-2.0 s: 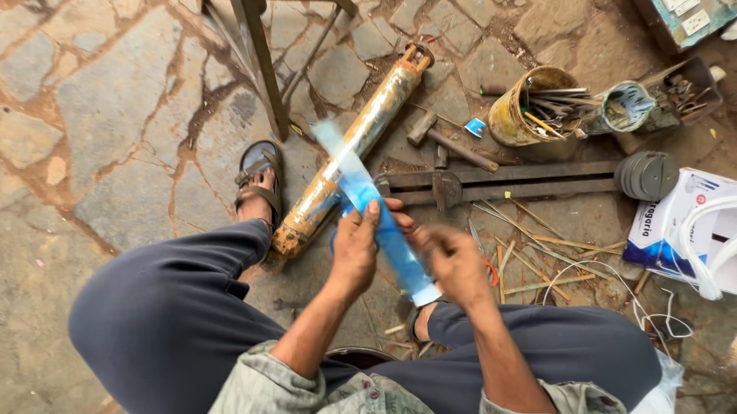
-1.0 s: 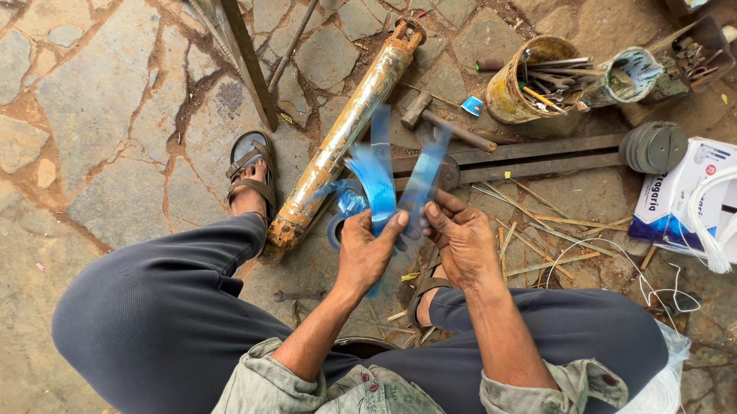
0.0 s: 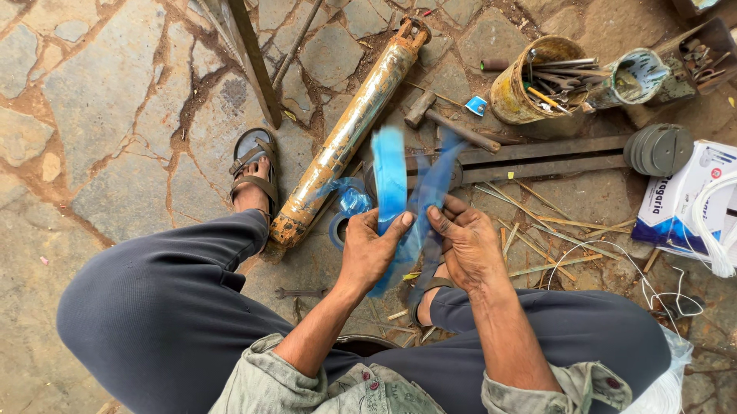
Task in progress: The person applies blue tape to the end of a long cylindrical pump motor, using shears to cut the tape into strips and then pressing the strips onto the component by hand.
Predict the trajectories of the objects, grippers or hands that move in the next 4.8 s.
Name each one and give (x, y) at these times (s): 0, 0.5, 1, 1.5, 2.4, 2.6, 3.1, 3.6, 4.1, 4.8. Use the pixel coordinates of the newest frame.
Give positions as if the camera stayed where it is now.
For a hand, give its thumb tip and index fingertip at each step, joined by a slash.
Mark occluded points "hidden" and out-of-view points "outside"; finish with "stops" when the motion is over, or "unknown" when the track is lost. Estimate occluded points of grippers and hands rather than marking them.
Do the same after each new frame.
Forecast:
bunch of blue tape strips: (396, 201) (404, 195) (403, 203) (407, 210) (415, 209) (409, 195) (411, 200) (422, 209) (424, 206) (419, 195)

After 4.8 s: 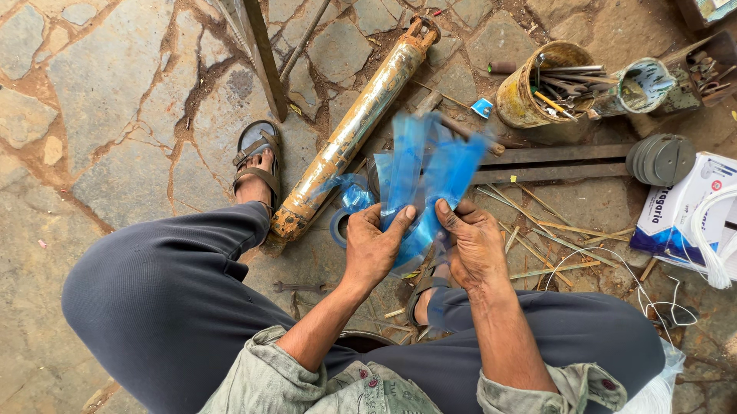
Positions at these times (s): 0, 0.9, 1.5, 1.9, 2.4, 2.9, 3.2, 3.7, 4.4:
bunch of blue tape strips: (426, 193) (436, 200) (424, 194) (440, 196) (446, 196) (448, 194) (435, 192) (438, 211) (445, 215)
long loose length of blue tape: (354, 192) (354, 192) (354, 192) (354, 192) (354, 192) (354, 192) (354, 192) (375, 179) (372, 158)
left hand: (412, 209)/(413, 215) (409, 207)/(414, 214) (409, 207)/(414, 220) (408, 208)/(417, 215) (406, 208)/(418, 214) (412, 209)/(420, 219) (413, 202)/(409, 230) (390, 189)/(390, 200) (383, 167)/(382, 177)
right hand: (442, 207)/(440, 201) (443, 206)/(441, 196) (443, 207)/(439, 197) (444, 205)/(442, 199) (447, 205)/(445, 198) (443, 205)/(441, 200) (435, 201)/(429, 197) (442, 201)/(442, 201) (452, 201)/(457, 206)

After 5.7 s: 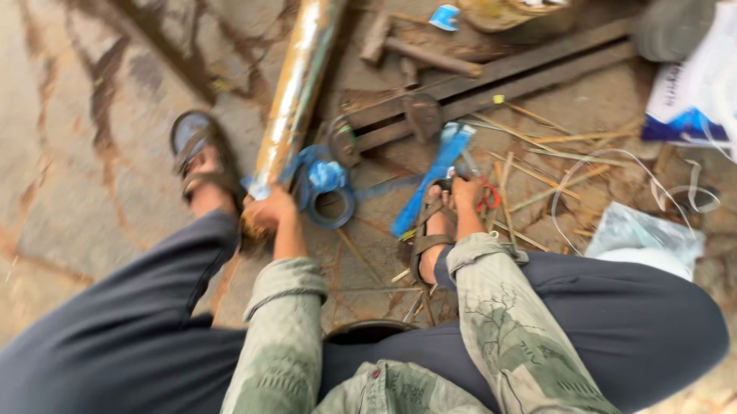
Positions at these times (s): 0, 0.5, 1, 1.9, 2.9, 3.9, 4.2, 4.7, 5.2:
red-handled shears: (484, 186) (478, 187) (499, 69) (503, 10) (512, 35) (519, 44) (515, 42) (401, 83) (404, 92)
blue tape roll: (330, 206) (330, 206) (330, 206) (330, 206) (330, 206) (330, 206) (330, 206) (330, 206) (334, 220)
long loose length of blue tape: (282, 182) (288, 170) (324, 149) (394, 130) (402, 138) (394, 133) (385, 118) (314, 97) (229, 74)
left hand: (274, 177)/(255, 194) (276, 185)/(260, 189) (318, 106)/(277, 74) (393, 142)/(374, 139) (417, 166)/(423, 184) (403, 143)/(409, 169) (382, 123)/(390, 155) outside outside
right hand: (455, 166)/(466, 168) (474, 196)/(492, 198) (485, 90)/(502, 101) (444, 119)/(442, 82) (429, 138)/(456, 116) (424, 135)/(455, 113) (420, 136)/(449, 113) (349, 162)/(369, 131) (360, 173)/(380, 150)

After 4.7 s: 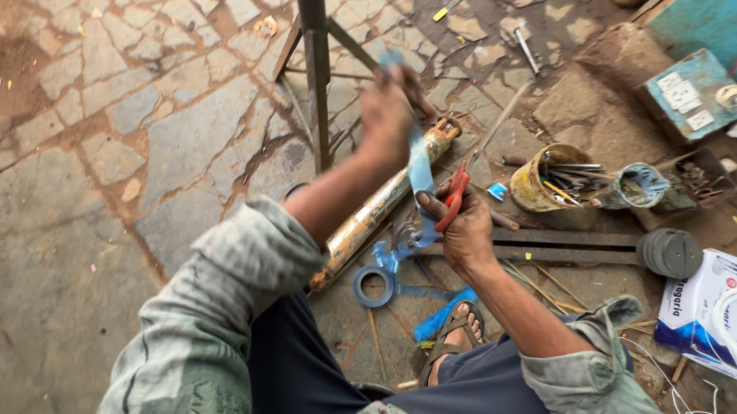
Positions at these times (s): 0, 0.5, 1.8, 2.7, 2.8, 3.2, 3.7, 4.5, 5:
red-handled shears: (464, 173) (463, 180) (482, 187) (430, 225) (428, 223) (427, 219) (429, 217) (491, 192) (498, 238)
long loose length of blue tape: (419, 167) (382, 147) (413, 200) (409, 181) (408, 181) (404, 183) (404, 183) (425, 205) (400, 204)
left hand: (393, 69)/(409, 79) (301, 37)/(303, 31) (401, 191)/(395, 194) (405, 148)/(416, 159) (405, 149)/(412, 162) (408, 151)/(411, 164) (410, 153)/(410, 167) (444, 200)/(435, 202) (410, 150)/(401, 156)
right hand: (426, 200)/(441, 190) (429, 210)/(443, 203) (444, 210)/(457, 200) (426, 256)/(428, 263) (426, 256)/(428, 263) (424, 256)/(426, 263) (423, 253)/(427, 259) (454, 215)/(465, 212) (480, 254)/(490, 250)

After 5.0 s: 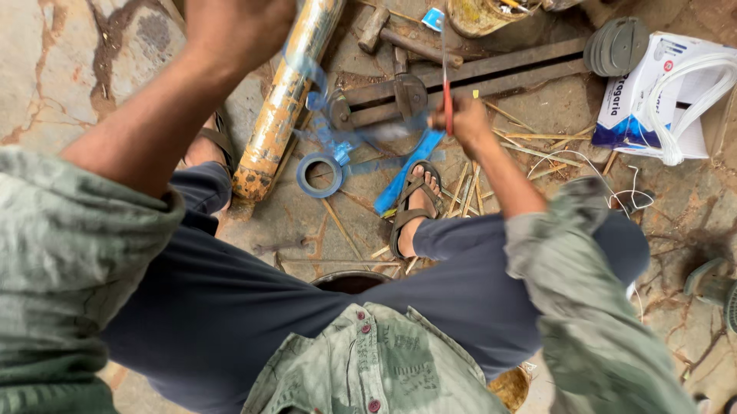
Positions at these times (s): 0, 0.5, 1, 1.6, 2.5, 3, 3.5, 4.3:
red-handled shears: (447, 92) (494, 121) outside outside outside (379, 2) (394, 13) (367, 34)
long loose length of blue tape: (313, 86) (332, 56) (359, 13) (362, 38) (374, 2) (324, 1) outside (350, 102)
right hand: (430, 118)/(439, 109) (473, 119)/(474, 132) (402, 11)/outside (389, 25)/(412, 7) outside (330, 62)/(348, 40) (348, 70)/(366, 58) (350, 98)/(361, 80)

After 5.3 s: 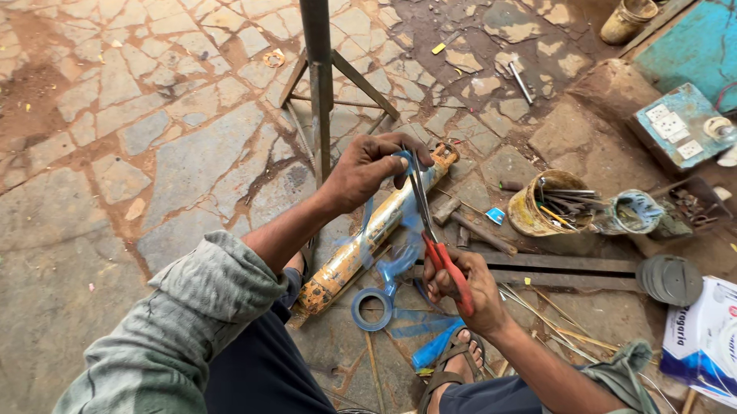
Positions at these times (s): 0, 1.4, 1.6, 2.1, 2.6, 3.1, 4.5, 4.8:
red-handled shears: (431, 238) (436, 230) (435, 230) (440, 229) (442, 227) (502, 210) (498, 160) (499, 161)
long loose length of blue tape: (403, 195) (398, 205) (396, 207) (400, 215) (402, 215) (426, 238) (441, 212) (442, 205)
left hand: (403, 165)/(415, 173) (415, 176)/(417, 194) (417, 179)/(423, 193) (423, 187)/(443, 187) (426, 189)/(446, 188) (447, 229)/(444, 233) (454, 210)/(459, 164) (453, 205)/(456, 222)
right hand: (438, 280)/(429, 278) (441, 268)/(434, 273) (441, 268)/(435, 274) (448, 268)/(442, 275) (449, 266)/(448, 275) (465, 235)/(481, 227) (468, 200)/(481, 185) (460, 194)/(471, 187)

